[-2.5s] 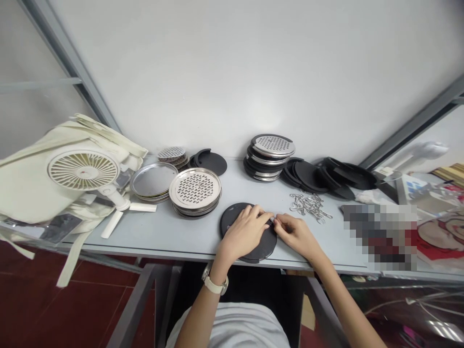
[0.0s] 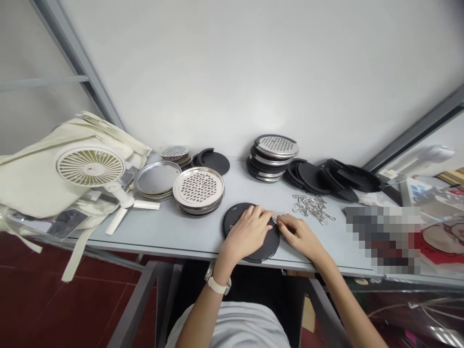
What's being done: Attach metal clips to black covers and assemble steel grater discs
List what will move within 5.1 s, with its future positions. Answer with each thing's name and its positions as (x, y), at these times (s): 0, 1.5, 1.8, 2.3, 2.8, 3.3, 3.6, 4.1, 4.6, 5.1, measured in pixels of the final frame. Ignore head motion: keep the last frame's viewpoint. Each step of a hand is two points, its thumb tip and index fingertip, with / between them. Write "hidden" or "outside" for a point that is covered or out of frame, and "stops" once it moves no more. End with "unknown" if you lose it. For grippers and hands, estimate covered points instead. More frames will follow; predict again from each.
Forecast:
right hand: (278, 223)/(285, 234) (277, 221)/(285, 231) (277, 220)/(283, 231) (276, 218)/(279, 229) (275, 221)/(281, 231) (275, 220)/(282, 231) (276, 219)/(281, 231) (276, 220)/(283, 234) (274, 220)/(273, 229) (275, 221)/(281, 233)

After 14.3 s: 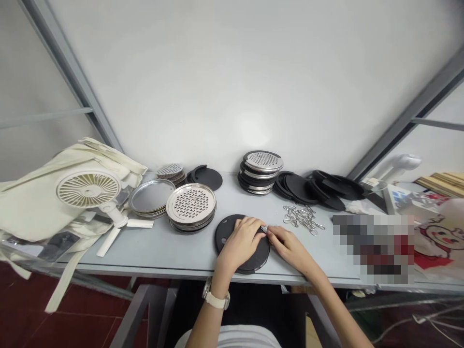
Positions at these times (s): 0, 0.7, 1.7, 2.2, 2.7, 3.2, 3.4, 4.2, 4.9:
left hand: (264, 234)/(268, 231) (264, 233)/(268, 230) (264, 233)/(267, 230) (262, 232)/(272, 218) (263, 232)/(270, 228) (263, 232)/(273, 226) (263, 232)/(272, 229) (264, 233)/(272, 232) (263, 234)/(268, 231)
right hand: (268, 231)/(271, 244) (267, 231)/(271, 244) (267, 231)/(271, 243) (266, 232)/(270, 243) (266, 232)/(260, 235) (267, 232)/(265, 241) (266, 232)/(265, 240) (266, 231)/(268, 245) (267, 230)/(268, 243)

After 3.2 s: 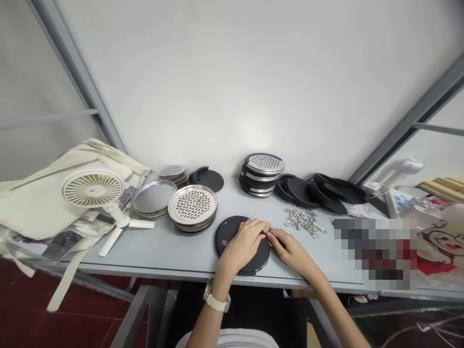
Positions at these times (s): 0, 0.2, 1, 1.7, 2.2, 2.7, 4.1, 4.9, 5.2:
left hand: (265, 234)/(275, 229) (265, 234)/(274, 231) (266, 236)/(274, 234) (265, 236)/(270, 233) (264, 234)/(272, 231) (264, 234)/(270, 233) (264, 234)/(265, 231) stops
right hand: (268, 234)/(266, 243) (268, 234)/(266, 243) (268, 234)/(270, 247) (268, 232)/(270, 245) (269, 230)/(269, 243) (269, 233)/(275, 246) stops

